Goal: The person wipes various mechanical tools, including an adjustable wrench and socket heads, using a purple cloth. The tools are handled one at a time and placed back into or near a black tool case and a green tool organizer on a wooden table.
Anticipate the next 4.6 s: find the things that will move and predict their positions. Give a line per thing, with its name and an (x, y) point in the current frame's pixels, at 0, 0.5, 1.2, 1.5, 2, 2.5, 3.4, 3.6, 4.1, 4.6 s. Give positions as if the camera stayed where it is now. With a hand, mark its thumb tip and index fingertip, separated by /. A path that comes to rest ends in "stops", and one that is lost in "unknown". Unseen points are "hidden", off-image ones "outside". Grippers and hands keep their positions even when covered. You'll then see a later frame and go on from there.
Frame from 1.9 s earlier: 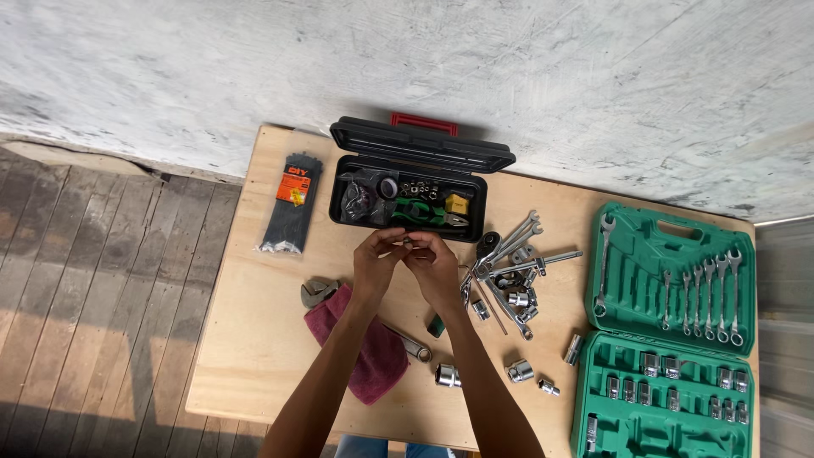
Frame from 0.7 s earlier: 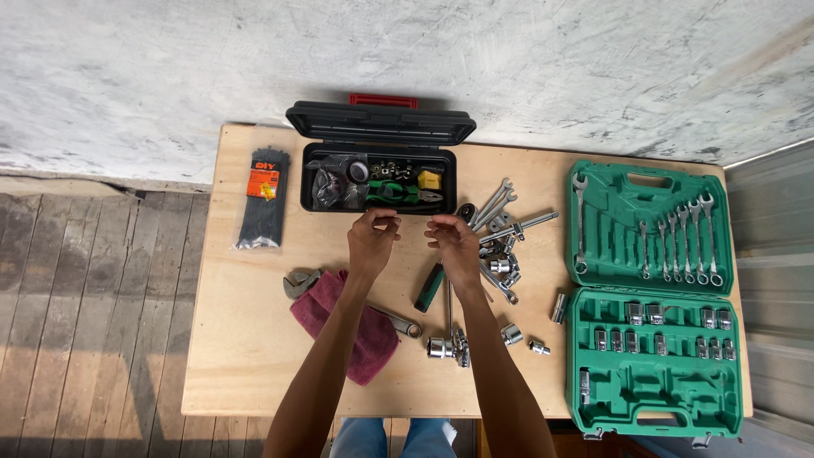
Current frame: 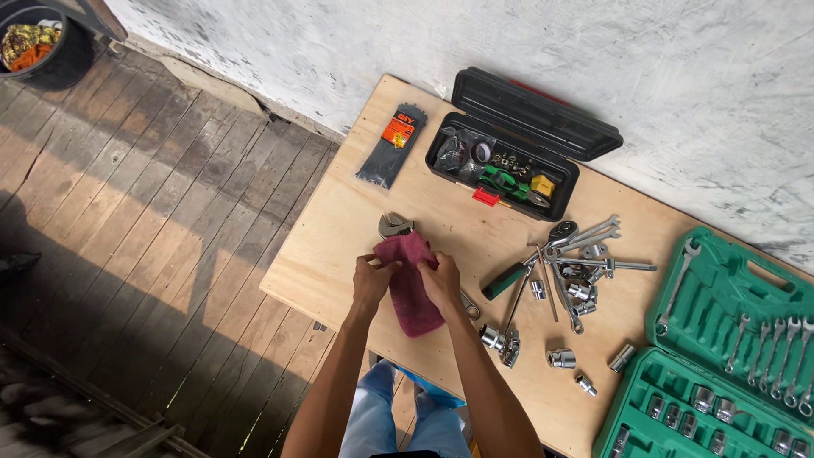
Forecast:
purple cloth: (411, 280) (441, 270) (468, 289) (463, 290) (478, 289) (718, 336) outside outside outside outside
large adjustable wrench: (427, 266) (427, 266) (433, 260) (432, 263) (421, 264) (557, 234) (727, 364) (760, 377) (725, 368) (715, 358)
left hand: (400, 264)/(375, 259) (430, 244)/(430, 232) (394, 245)/(412, 213) (405, 237)/(420, 228) (384, 250)/(390, 234) (502, 258)/(492, 225) (660, 368)/(671, 330) (672, 363)/(707, 331) (658, 373)/(674, 338) (645, 365)/(657, 327)
right hand: (420, 263)/(425, 259) (469, 257)/(464, 238) (460, 279)/(473, 267) (448, 282)/(468, 269) (479, 269)/(486, 258) (721, 317)/(738, 300) (776, 401)/outside (683, 382)/(736, 347) (756, 378)/outside (788, 392)/outside

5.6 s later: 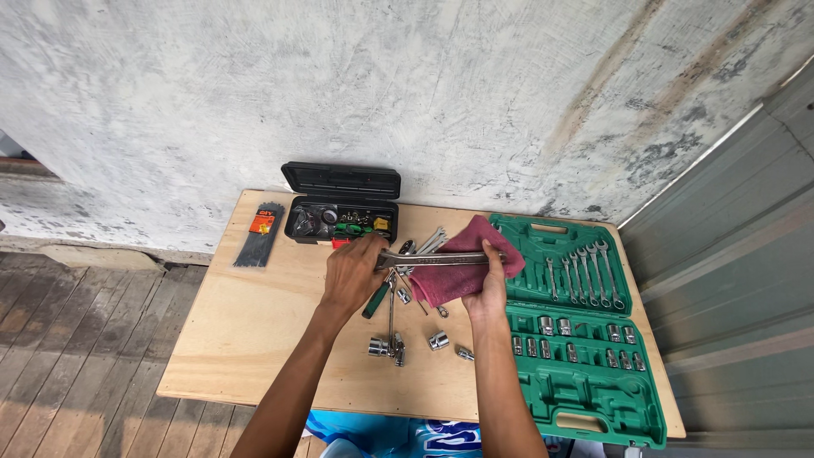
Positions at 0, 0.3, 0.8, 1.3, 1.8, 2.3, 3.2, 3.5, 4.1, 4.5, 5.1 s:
purple cloth: (466, 260) (479, 256) (496, 255) (540, 261) (436, 257) (449, 268) (488, 275) (471, 278) (500, 276) (434, 279) (445, 285)
large adjustable wrench: (430, 260) (446, 262) (453, 262) (431, 246) (447, 264) (470, 267) (441, 274) (450, 272) (441, 273) (456, 274) (457, 279)
left hand: (387, 271)/(383, 247) (397, 266)/(375, 225) (375, 225)/(400, 243) (355, 221)/(380, 225) (375, 233)/(398, 243) (399, 246)/(416, 239) (362, 249)/(387, 244) (373, 256)/(395, 249) (361, 255)/(384, 245) (377, 256)/(399, 250) (385, 262)/(411, 259)
right hand: (495, 247)/(485, 242) (507, 249)/(502, 242) (517, 254)/(516, 250) (561, 258)/(554, 247) (409, 273)/(416, 234) (410, 274)/(425, 237) (454, 279)/(477, 244) (433, 268)/(455, 245) (466, 270)/(496, 246) (398, 287)/(412, 246) (402, 286)/(424, 247)

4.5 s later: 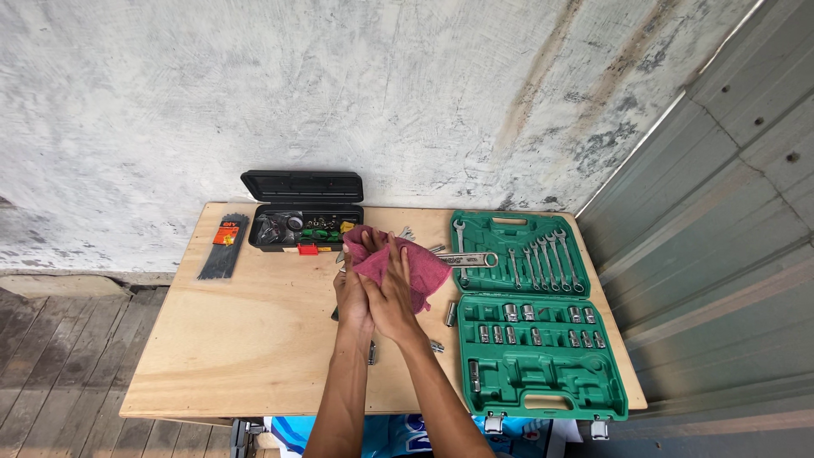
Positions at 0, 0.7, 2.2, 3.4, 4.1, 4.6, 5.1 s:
purple cloth: (399, 265) (410, 270) (458, 278) (414, 262) (426, 250) (443, 256) (450, 272)
large adjustable wrench: (421, 260) (423, 265) (374, 255) (379, 292) (351, 297) (362, 287) (390, 241)
left hand: (343, 247)/(365, 242) (352, 254)/(378, 250) (353, 243)/(366, 238) (369, 243)/(389, 279) (399, 287)/(400, 266) (399, 285)/(400, 259) (380, 257)/(344, 228)
right hand: (365, 274)/(376, 235) (369, 274)/(387, 235) (482, 256)/(468, 251) (419, 249)/(410, 253) (412, 266)/(411, 228) (437, 243)/(438, 238) (453, 249)/(461, 244)

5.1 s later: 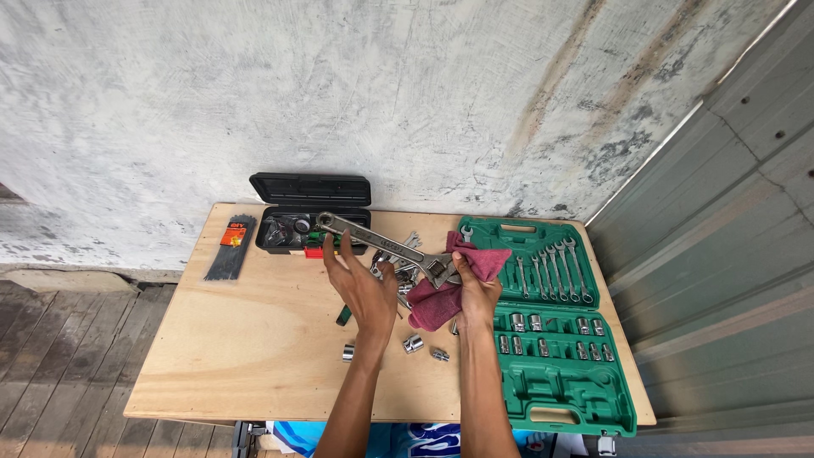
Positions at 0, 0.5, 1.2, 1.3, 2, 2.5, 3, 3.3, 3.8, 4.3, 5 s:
purple cloth: (453, 280) (465, 279) (458, 224) (456, 218) (435, 243) (428, 288) (436, 286) (458, 296) (503, 263) (455, 264) (464, 270)
large adjustable wrench: (392, 248) (384, 231) (417, 274) (415, 274) (403, 281) (346, 255) (375, 262) (399, 273) (403, 262) stops
left hand: (382, 265)/(346, 235) (406, 248)/(411, 236) (416, 305)/(413, 295) (413, 302)/(411, 292) (407, 301)/(406, 288) (370, 245)/(371, 259) (353, 244)/(388, 235) (321, 250)/(378, 256) (323, 256)/(378, 248) (334, 255)/(385, 245) (329, 262)/(377, 253)
right hand: (456, 257)/(464, 252) (486, 254)/(479, 248) (446, 250)/(437, 206) (445, 251)/(438, 206) (422, 273)/(410, 238) (443, 271)/(437, 270) (457, 260)/(455, 257) (476, 268)/(475, 266) (481, 253)/(474, 267) (417, 272)/(423, 243) (438, 275)/(448, 243)

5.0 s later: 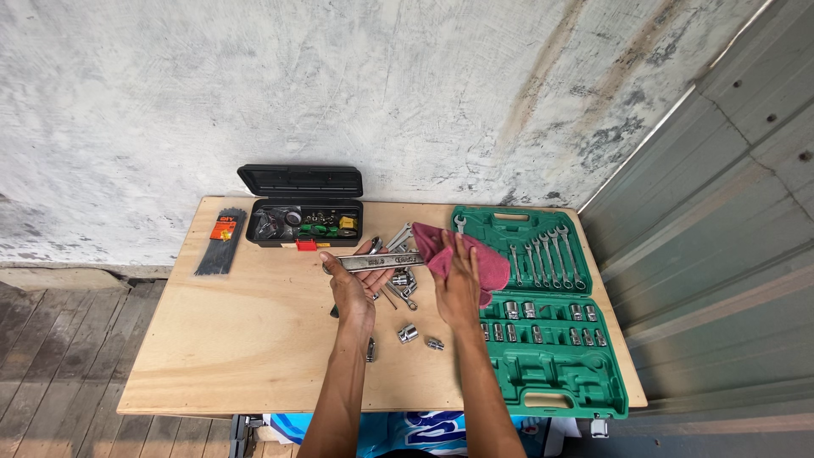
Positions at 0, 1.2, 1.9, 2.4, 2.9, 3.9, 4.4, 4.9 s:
purple cloth: (460, 261) (477, 246) (405, 263) (442, 260) (448, 259) (438, 268) (450, 264) (488, 261)
large adjustable wrench: (402, 260) (407, 266) (401, 267) (387, 261) (383, 259) (388, 260) (397, 259) (369, 258)
left hand: (323, 256)/(372, 245) (343, 254)/(375, 246) (342, 253)/(363, 243) (326, 251)/(346, 235) (320, 250)/(340, 233) (314, 253)/(342, 230) (386, 256)/(395, 262) (365, 255)/(371, 258)
right hand: (434, 267)/(444, 234) (491, 257)/(499, 246) (374, 270)/(384, 245) (404, 262)/(415, 238) (421, 255)/(430, 234) (460, 254)/(465, 242) (466, 258)/(471, 248) (512, 257)/(503, 247)

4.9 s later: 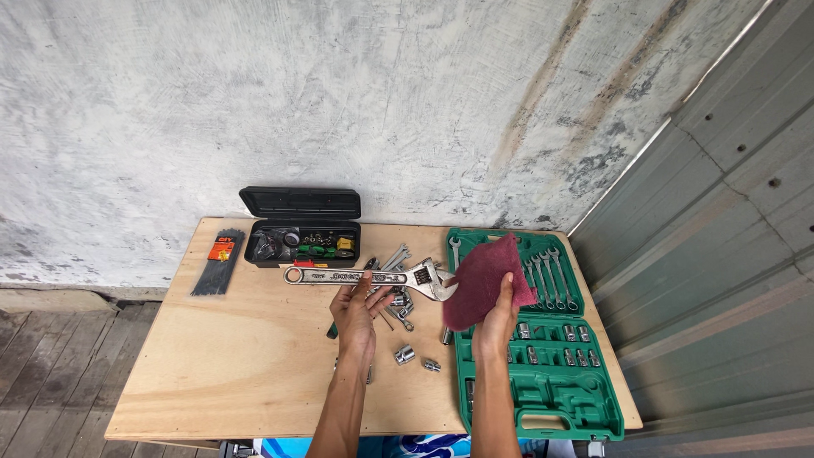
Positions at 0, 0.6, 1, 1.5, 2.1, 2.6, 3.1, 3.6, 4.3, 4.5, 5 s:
purple cloth: (486, 280) (398, 270) (395, 263) (416, 262) (472, 270) (467, 285) (460, 288) (424, 281) (402, 282) (434, 272) (333, 287)
large adjustable wrench: (371, 276) (379, 281) (394, 289) (412, 304) (430, 292) (432, 283) (425, 284) (417, 276) (417, 275) (394, 277) (328, 293)
left hand: (368, 274)/(373, 276) (395, 293)/(402, 292) (403, 307)/(412, 299) (407, 309)/(410, 307) (404, 317)/(404, 309) (359, 271)/(389, 281) (344, 274)/(380, 283) (345, 278)/(357, 273) (342, 278)/(366, 265) (328, 279)/(340, 274) (279, 292)/(300, 281)
right hand: (508, 276)/(500, 267) (387, 273)/(394, 265) (403, 270)/(396, 283) (399, 274)/(413, 257) (496, 248)/(499, 241) (505, 270)/(504, 266) (505, 280)/(497, 269) (384, 286)/(391, 264) (371, 295)/(371, 265) (405, 280)/(402, 255) (300, 306)/(296, 275)

